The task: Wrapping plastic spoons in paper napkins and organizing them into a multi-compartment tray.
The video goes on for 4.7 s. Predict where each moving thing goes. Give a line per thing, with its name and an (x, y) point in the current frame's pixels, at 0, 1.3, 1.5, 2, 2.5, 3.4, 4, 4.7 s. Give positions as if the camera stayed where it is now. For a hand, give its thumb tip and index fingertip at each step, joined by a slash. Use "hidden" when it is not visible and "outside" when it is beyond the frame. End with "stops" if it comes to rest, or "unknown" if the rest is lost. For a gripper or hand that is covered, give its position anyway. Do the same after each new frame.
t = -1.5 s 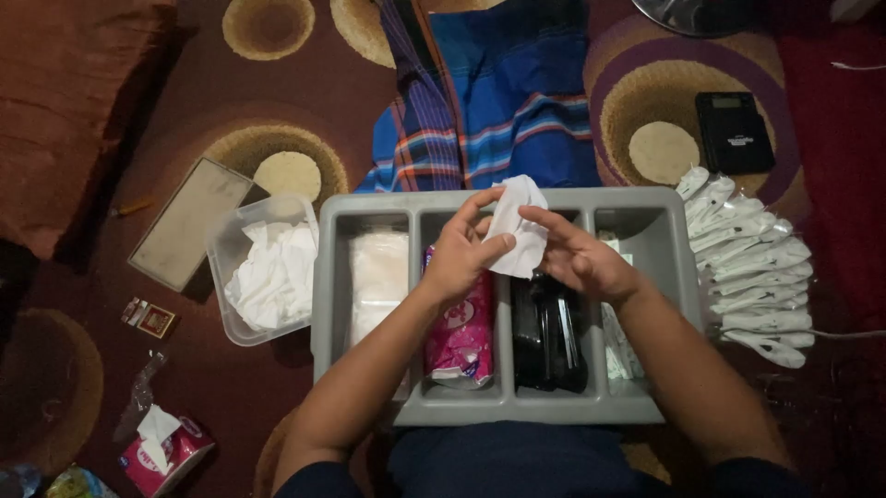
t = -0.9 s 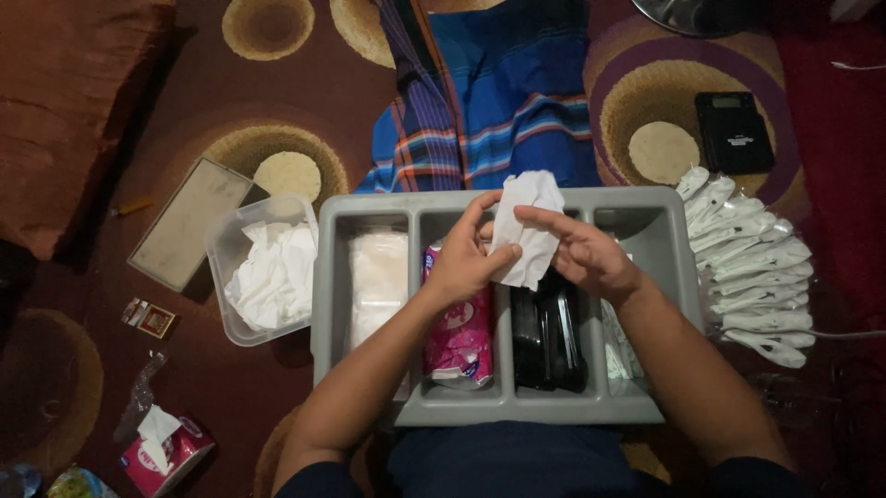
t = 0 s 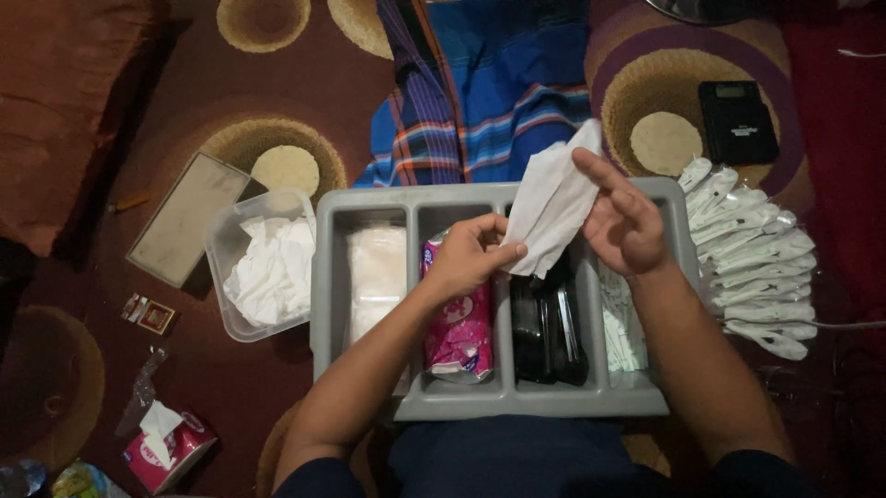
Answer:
white paper napkin: (551, 202) (522, 235) (524, 237) (526, 237) (554, 207) (682, 153) (694, 147) (660, 152)
left hand: (517, 250)/(516, 238) (506, 219)/(509, 222) (514, 229)/(515, 234) (518, 238)/(516, 234) (523, 250)/(517, 241) (496, 233)/(496, 224) (559, 312)/(581, 305) (551, 327)/(566, 319)
right hand: (613, 196)/(576, 147) (579, 239)/(537, 195) (567, 251)/(531, 217) (586, 231)/(531, 187) (623, 205)/(582, 145) (746, 183)/(743, 114) (757, 183)/(759, 108) (709, 189)/(705, 114)

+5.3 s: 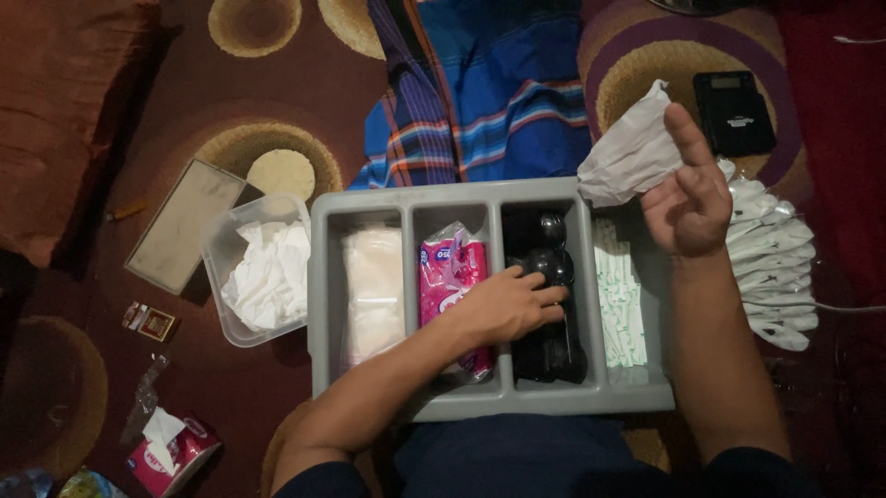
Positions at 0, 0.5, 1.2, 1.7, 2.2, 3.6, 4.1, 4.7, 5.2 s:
white paper napkin: (631, 149) (629, 151) (581, 176) (541, 190) (543, 190) (548, 205) (553, 203) (561, 204) (570, 202)
black plastic spork: hidden hidden (537, 221) (551, 228) (555, 213) (557, 215) (560, 216) (553, 215) (562, 226)
left hand: (540, 320)/(554, 310) (542, 312)/(556, 303) (523, 266)/(554, 249) (526, 272)/(555, 256) (537, 252)/(527, 240) (539, 267)/(532, 240) (535, 270)/(532, 244) (530, 265)/(526, 231) (530, 275)/(532, 240)
right hand: (681, 185)/(674, 110) (683, 184)/(671, 110) (628, 196)/(610, 125) (567, 224)/(568, 154) (552, 219)/(567, 162) (550, 215)/(569, 159) (581, 194)/(593, 142) (604, 213)/(596, 160) (616, 210)/(613, 148)

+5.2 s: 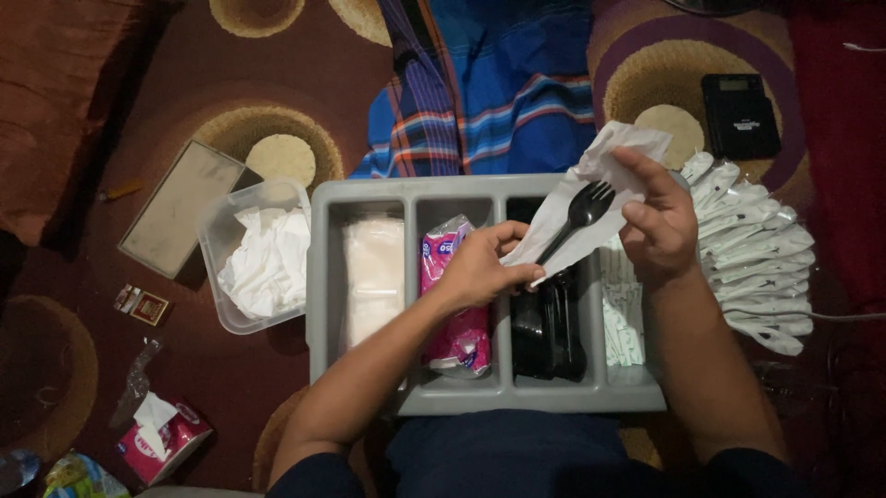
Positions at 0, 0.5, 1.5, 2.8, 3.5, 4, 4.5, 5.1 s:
white paper napkin: (579, 203) (582, 205) (558, 190) (567, 212) (566, 197) (561, 196) (543, 204) (527, 219)
black plastic spork: (569, 227) (570, 228) (542, 218) (558, 234) (554, 227) (548, 226) (537, 245) (526, 256)
left hand: (535, 275)/(537, 240) (535, 276)/(539, 241) (532, 250)/(523, 216) (541, 270)/(540, 229) (545, 262)/(536, 222) (545, 260)/(534, 218) (518, 218)/(503, 191) (511, 213)/(504, 202)
right hand: (625, 213)/(624, 151) (641, 215)/(634, 153) (601, 286)/(616, 285) (587, 188)/(594, 172) (570, 198)/(587, 182) (549, 214)/(563, 201) (533, 230)/(549, 220) (524, 246)/(531, 231)

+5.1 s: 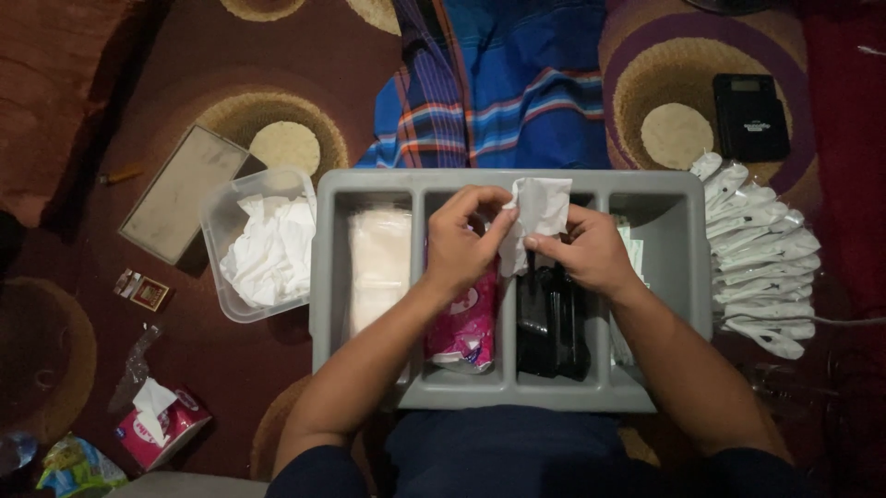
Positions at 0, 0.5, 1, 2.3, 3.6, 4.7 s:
white paper napkin: (534, 216) (537, 218) (535, 223) (531, 243) (524, 244) (513, 222)
black plastic spork: (532, 253) (529, 258) hidden hidden hidden (508, 239)
left hand: (519, 210)/(512, 198) (517, 211)/(523, 201) (527, 220)/(502, 176) (539, 239)/(532, 218) (528, 223)/(523, 209) (496, 193)/(492, 185)

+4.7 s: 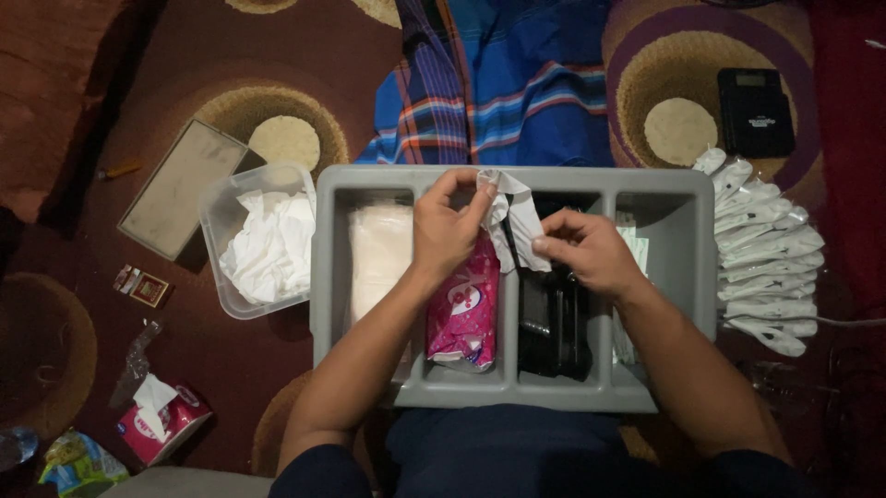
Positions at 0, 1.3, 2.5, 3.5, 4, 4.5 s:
white paper napkin: (512, 219) (505, 228) (558, 182) stops
black plastic spork: (508, 235) (505, 237) (555, 194) stops
left hand: (495, 189)/(491, 181) (499, 192)/(491, 185) (531, 232)/(530, 224) (529, 234)/(527, 217) (534, 238)/(530, 221) (531, 244)/(525, 225)
right hand: (537, 244)/(537, 235) (510, 281)/(511, 212) (537, 230)/(570, 160) (549, 223)/(573, 159) (542, 225)/(572, 162) (538, 234)/(574, 162)

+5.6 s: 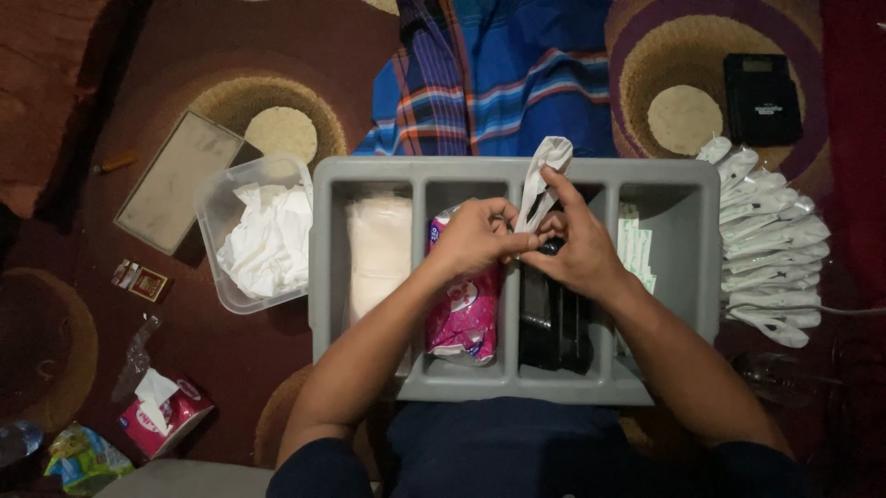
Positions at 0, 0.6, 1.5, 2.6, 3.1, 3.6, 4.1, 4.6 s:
white paper napkin: (541, 183) (550, 179) (572, 168) (577, 164) (578, 164) (575, 166) (573, 168) (579, 163)
left hand: (535, 244)/(520, 234) (534, 238)/(519, 230) (541, 234)/(530, 217) (535, 224)/(531, 228) (538, 229)/(533, 230) (539, 231)/(528, 239) (537, 233)/(522, 240) (541, 226)/(530, 219)
right hand: (511, 252)/(543, 165) (547, 235)/(564, 161) (549, 210)/(588, 152) (557, 203)/(596, 148) (557, 203)/(595, 148) (557, 206)/(597, 151) (554, 210)/(588, 152) (547, 209)/(593, 152)

